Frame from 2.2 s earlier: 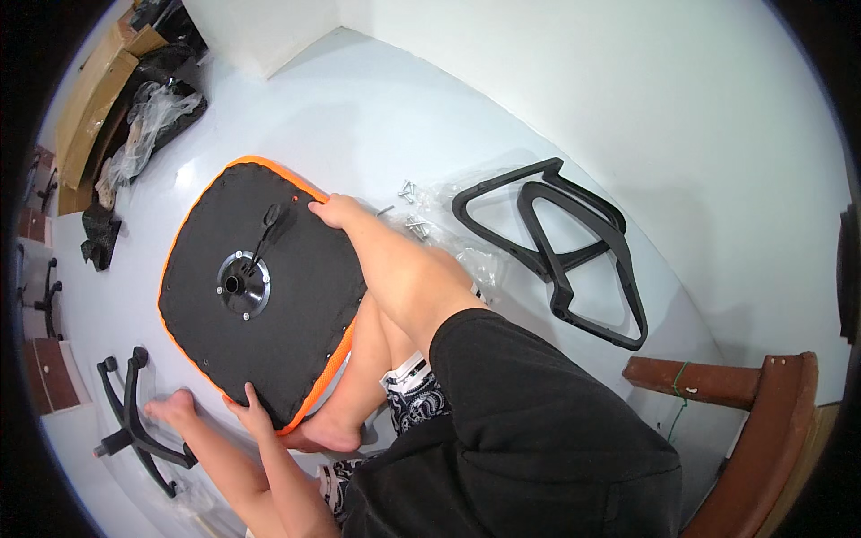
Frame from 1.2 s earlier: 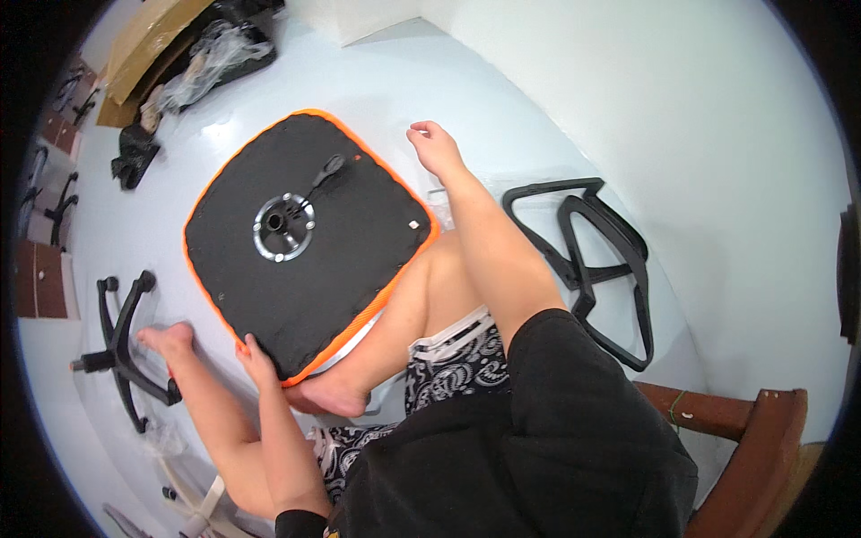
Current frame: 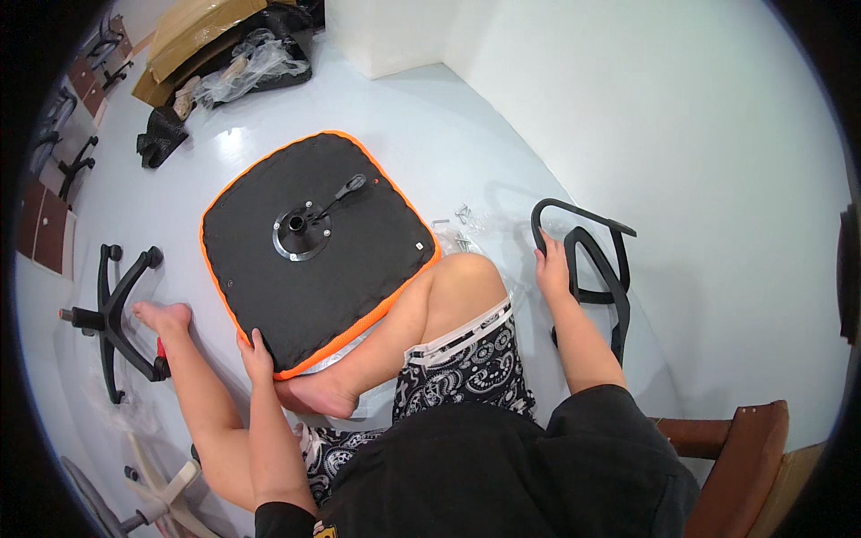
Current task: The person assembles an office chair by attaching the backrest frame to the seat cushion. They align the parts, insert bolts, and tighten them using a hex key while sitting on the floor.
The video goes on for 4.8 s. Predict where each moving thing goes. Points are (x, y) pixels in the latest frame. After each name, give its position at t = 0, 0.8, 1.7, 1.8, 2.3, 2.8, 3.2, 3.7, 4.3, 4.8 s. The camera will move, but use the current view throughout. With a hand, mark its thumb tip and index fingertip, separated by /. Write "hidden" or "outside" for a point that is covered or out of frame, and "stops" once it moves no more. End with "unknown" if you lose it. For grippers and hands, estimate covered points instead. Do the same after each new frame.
black plastic loop armrest: (584, 253) (542, 172) (125, 336) (119, 347) (135, 350) (151, 340) (128, 330) (116, 314) (114, 313) (111, 307)
left hand: (253, 329)/(237, 328) (259, 330)/(237, 330) (194, 352)/(169, 329) (180, 361)/(159, 338) (184, 351)/(168, 337) (198, 344)/(181, 331) (204, 349)/(174, 335) (209, 358)/(185, 354) (214, 355)/(189, 355) (219, 356)/(196, 354)
right hand: (538, 251)/(539, 228) (498, 234)/(486, 219) (284, 361)/(266, 352) (286, 374)/(273, 363) stops

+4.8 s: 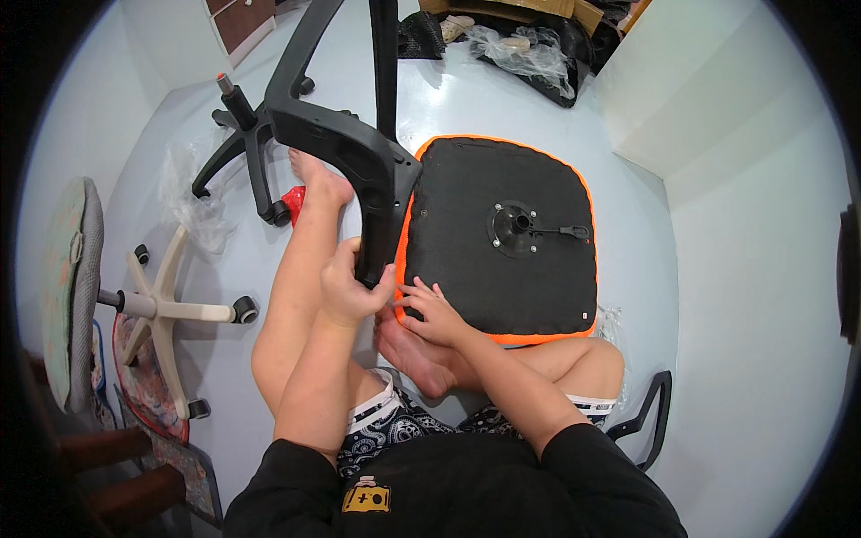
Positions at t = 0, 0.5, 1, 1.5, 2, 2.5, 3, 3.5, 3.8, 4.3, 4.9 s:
black plastic loop armrest: (348, 124) (413, 134) (472, 158) (408, 199) (379, 175) (379, 172) (385, 176) (379, 185) (385, 180) (413, 184) (415, 184)
left hand: (390, 265)/(369, 243) (420, 298)/(403, 263) (388, 240)/(371, 207) (370, 235)/(397, 228) (337, 256)/(362, 227) (327, 260)/(361, 232) (329, 259)/(361, 233) (297, 247)/(331, 221) (293, 242)/(333, 219) (395, 242)/(398, 236) (396, 241)/(399, 245)
right hand: (403, 320)/(397, 302) (437, 235)/(426, 230) (456, 230)/(509, 210) (409, 269)/(424, 223) (378, 279)/(395, 232) (372, 289)/(391, 270) (377, 291)/(391, 274) (429, 257)/(429, 248) (414, 265)/(403, 261) (435, 239)/(451, 230) (416, 240)/(420, 236)

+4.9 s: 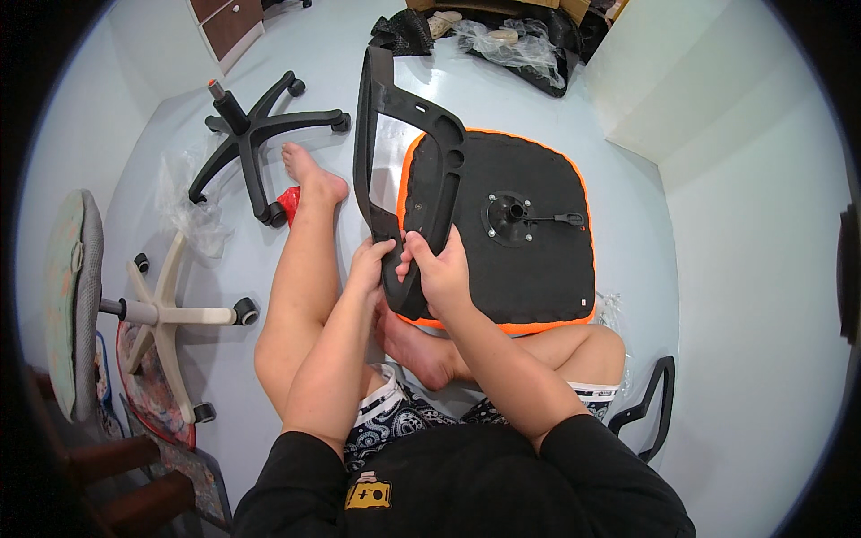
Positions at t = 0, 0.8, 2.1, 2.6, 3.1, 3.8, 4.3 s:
black plastic loop armrest: (408, 178) (404, 178) (405, 211) (404, 211) (398, 204) (395, 203) (373, 201)
left hand: (392, 235)/(395, 239) (389, 241)/(398, 237) (390, 259)/(401, 257) (386, 258)/(396, 259) (381, 243)/(394, 256) (403, 260)/(394, 251) (351, 227)/(369, 238)
right hand: (411, 233)/(415, 228) (408, 230)/(415, 226) (416, 225)/(420, 230) (410, 226)/(415, 231) (423, 201)/(411, 215) (444, 245)/(397, 245) (423, 294)/(408, 294)

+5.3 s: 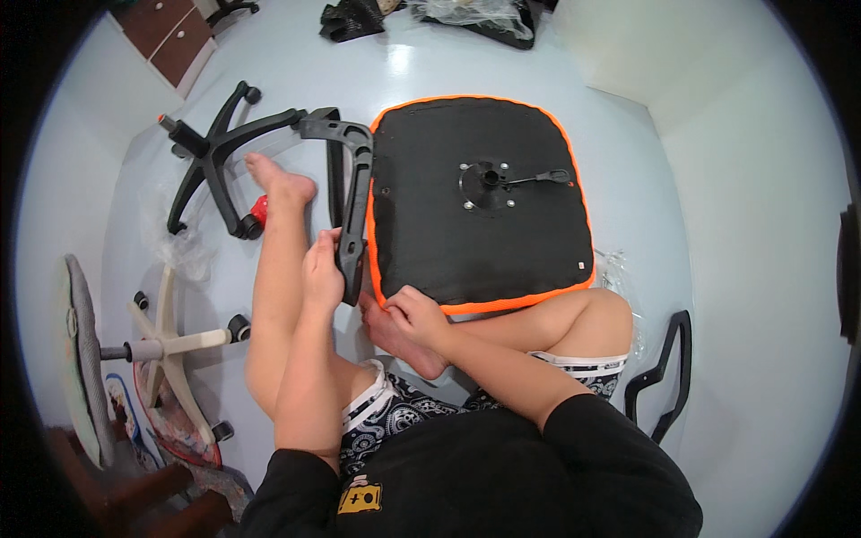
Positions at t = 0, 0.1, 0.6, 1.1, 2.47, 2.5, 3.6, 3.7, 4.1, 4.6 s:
black plastic loop armrest: (344, 195) (348, 196) (350, 197) (367, 154) (336, 153) (336, 153) (347, 149) (342, 150) (346, 149) (350, 149)
left hand: (320, 228)/(348, 232) (321, 229)/(348, 231) (353, 238)/(353, 232) (365, 190)/(356, 189) (326, 199)/(337, 197) (325, 198)/(337, 197) (339, 196)/(350, 197) stops

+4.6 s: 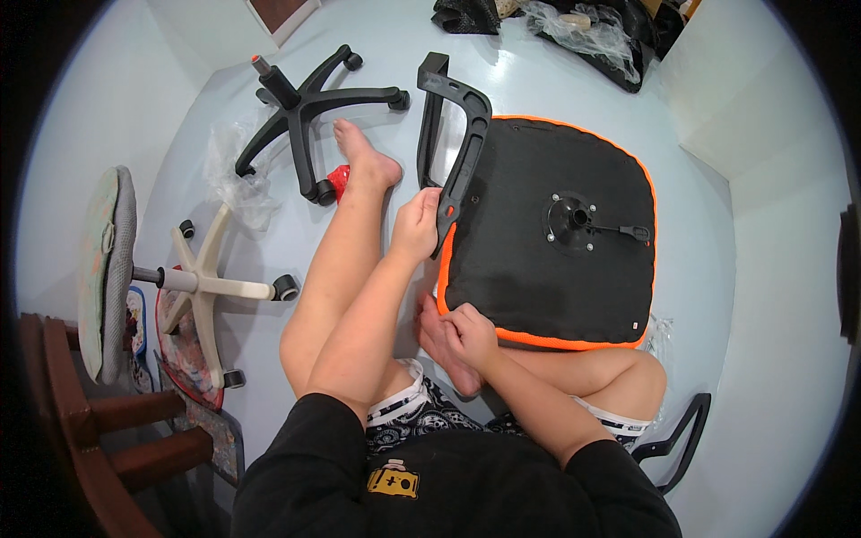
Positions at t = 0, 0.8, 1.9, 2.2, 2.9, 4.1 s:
black and orange seat cushion: (554, 231) (554, 231) (554, 231) (554, 231) (555, 232) (582, 209)
black plastic loop armrest: (452, 148) (390, 111) (376, 104) (403, 121) (416, 131) (463, 100)
left hand: (433, 191)/(439, 193) (280, 172)/(329, 153) (260, 188)/(305, 151) (361, 168)/(376, 167) (406, 175)/(402, 165) (457, 205)/(444, 183)

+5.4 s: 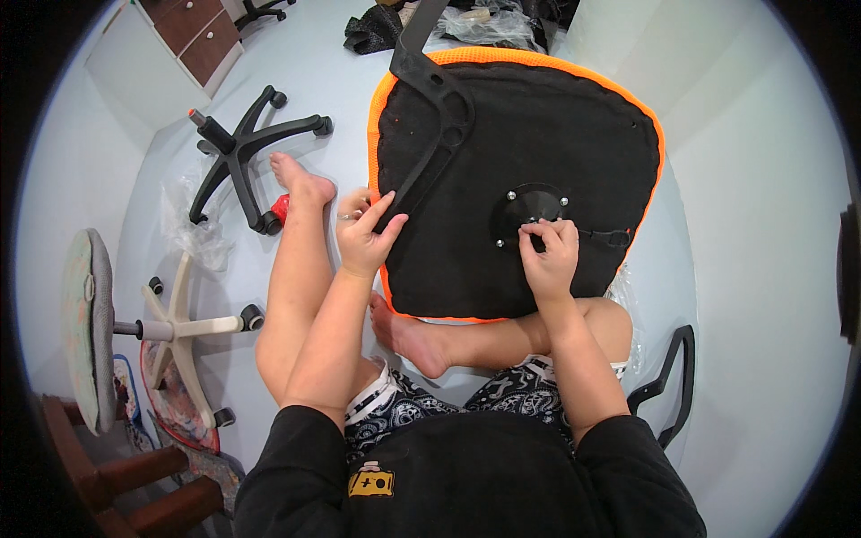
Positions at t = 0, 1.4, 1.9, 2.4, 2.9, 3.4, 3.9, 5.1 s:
black and orange seat cushion: (507, 186) (501, 184) (509, 187) (533, 188) (572, 190) (584, 194) (582, 194) (554, 160)
black plastic loop armrest: (424, 114) (417, 111) (387, 100) outside (716, 168) (680, 216) (663, 195) (573, 129)
left hand: (404, 217)/(387, 196) (416, 218)/(374, 173) (366, 218)/(347, 173) (294, 25)/outside (669, 90)/(709, 103) (660, 151)/(686, 168) (700, 92)/(690, 60) (506, 3)/outside
right hand: (525, 232)/(528, 229) (522, 235)/(526, 232) (522, 243)/(525, 239) (519, 255)/(523, 251) (506, 259)/(511, 254) (501, 261)/(505, 256) (499, 265)/(504, 260) (635, 197)/(626, 189)

